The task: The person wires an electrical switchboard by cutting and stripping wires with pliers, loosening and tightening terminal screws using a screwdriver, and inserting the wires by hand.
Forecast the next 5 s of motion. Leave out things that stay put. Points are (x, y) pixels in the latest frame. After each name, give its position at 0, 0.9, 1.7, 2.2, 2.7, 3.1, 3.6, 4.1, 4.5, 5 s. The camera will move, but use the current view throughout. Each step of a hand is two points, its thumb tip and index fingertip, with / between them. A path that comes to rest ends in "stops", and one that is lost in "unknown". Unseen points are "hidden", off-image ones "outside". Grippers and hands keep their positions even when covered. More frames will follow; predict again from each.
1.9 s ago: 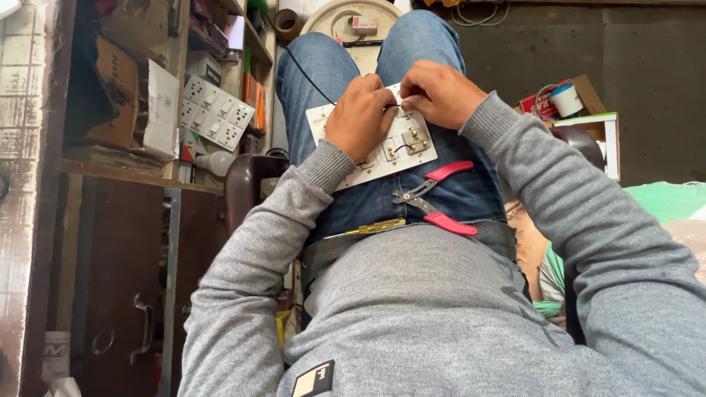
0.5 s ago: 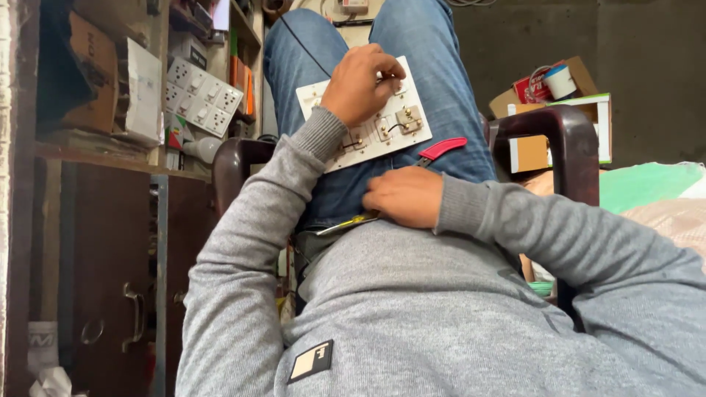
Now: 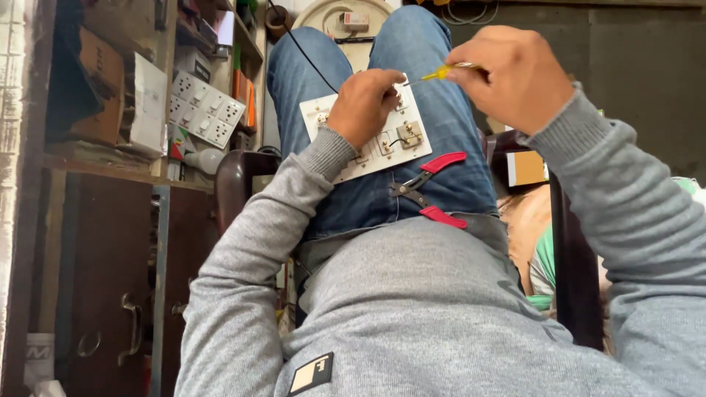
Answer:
yellow screwdriver: (443, 73) (409, 83) (402, 86) (400, 90) (404, 89) (405, 84) (408, 78) (407, 85) (404, 89) (399, 96)
left hand: (396, 95)/(401, 76) (395, 100)/(396, 93) (392, 101)/(396, 95) (393, 102)/(396, 96) (390, 103)/(395, 97) (390, 105)/(393, 101) (391, 101)/(394, 91) (394, 104)/(397, 96) (391, 106)/(394, 98) (388, 108)/(392, 100)
right hand: (450, 75)/(456, 62) (429, 80)/(417, 81) (424, 73)/(413, 77) (405, 81)/(401, 75) (415, 81)/(405, 73) (413, 84)/(416, 77) (419, 81)/(406, 67) (416, 84)/(409, 79) (416, 84)/(401, 70) (413, 86)/(411, 81)

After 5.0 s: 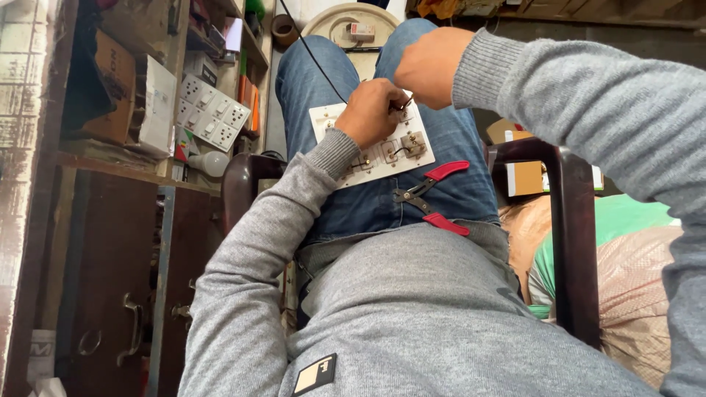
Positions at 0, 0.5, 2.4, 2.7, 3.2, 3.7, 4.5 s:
white switchboard panel: (372, 139) (370, 143) (368, 117) (386, 137) stops
yellow screwdriver: (410, 100) hidden (393, 214) stops
black electrical wire: (339, 96) (335, 98) (367, 57) (432, 45) (538, 34) (451, 42) (440, 80)
left hand: (399, 112)/(403, 105) (392, 112)/(402, 95) (382, 36)/(382, 41) (396, 46)/(397, 48) (506, 63)/(515, 39) (437, 12)/(430, 12) (418, 111)/(409, 114)
right hand: (426, 91)/(423, 86) (425, 105)/(442, 101) (473, 23)/(472, 26) (509, 63)/(500, 58) (548, 41)/(548, 36) (482, 5)/(482, 1) (478, 72)/(483, 67)

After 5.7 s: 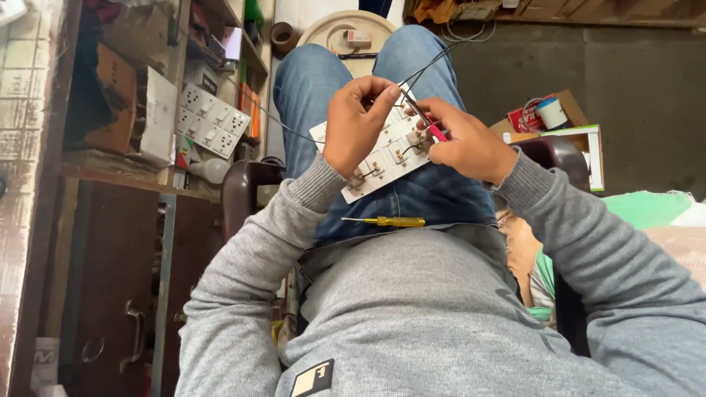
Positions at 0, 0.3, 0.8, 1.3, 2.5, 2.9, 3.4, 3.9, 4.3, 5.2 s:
red-handled wire stripper pliers: (429, 124) (428, 124) (437, 139) (459, 118) (444, 115) (445, 115) (442, 113) (456, 108) (441, 114) (445, 113)
black electrical wire: (410, 81) (408, 84) (404, 99) (413, 80) (403, 100) (402, 102) (405, 106) (402, 101) (412, 97) (405, 93)
left hand: (396, 90)/(395, 94) (398, 97)/(395, 97) (401, 103)/(395, 108) (397, 94)/(395, 86) (411, 105)/(413, 99) (404, 104)/(409, 98) (426, 107)/(406, 101) (427, 96)/(396, 108) (404, 86)/(404, 88) (414, 94)/(412, 91)
right hand: (435, 150)/(416, 106) (430, 150)/(413, 104) (448, 164)/(417, 143) (463, 153)/(438, 111) (449, 131)/(446, 93) (450, 132)/(442, 90) (443, 131)/(446, 100) (443, 133)/(442, 101) (440, 137)/(444, 92) (442, 131)/(448, 92)

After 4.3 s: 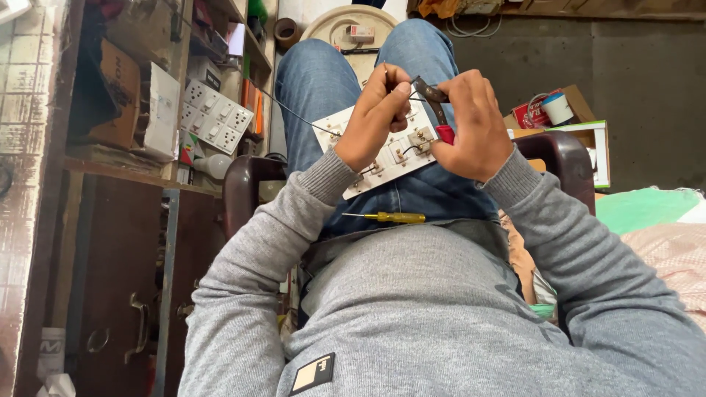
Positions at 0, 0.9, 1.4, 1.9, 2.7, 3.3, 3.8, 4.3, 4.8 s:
red-handled wire stripper pliers: (440, 114) (444, 113) (436, 115) (427, 207) (431, 200) stops
black electrical wire: (410, 97) (404, 93) (407, 97) (395, 85) (435, 85) (402, 95) (406, 107) (398, 105) (398, 105)
left hand: (403, 86)/(403, 88) (413, 94)/(411, 90) (426, 111)/(393, 112) (381, 56)/(383, 74) (396, 69)/(397, 57) (394, 104)/(399, 93) (393, 112)/(392, 107) (389, 119)/(390, 116) (394, 111)/(393, 108)
right hand: (439, 137)/(443, 92) (441, 130)/(446, 92) (433, 139)/(434, 109) (430, 229)/(411, 181) (437, 60)/(436, 52) (414, 102)/(406, 95) (402, 117)/(409, 104) (405, 122)/(405, 116) (409, 115)/(410, 107)

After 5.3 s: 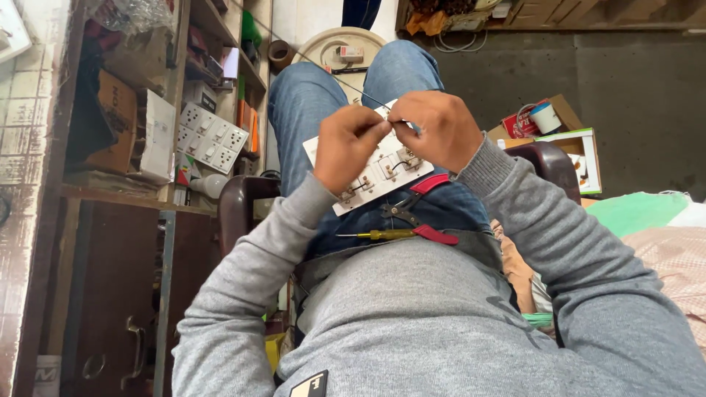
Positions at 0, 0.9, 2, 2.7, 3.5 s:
black electrical wire: (388, 111) (401, 106) (410, 92) stops
left hand: (383, 126)/(381, 120) (393, 104)/(384, 101) (398, 128)/(399, 120) (406, 122)/(396, 117) (401, 127)/(397, 116)
right hand: (398, 125)/(397, 117) (398, 108)/(403, 97) (420, 118)/(424, 114) stops

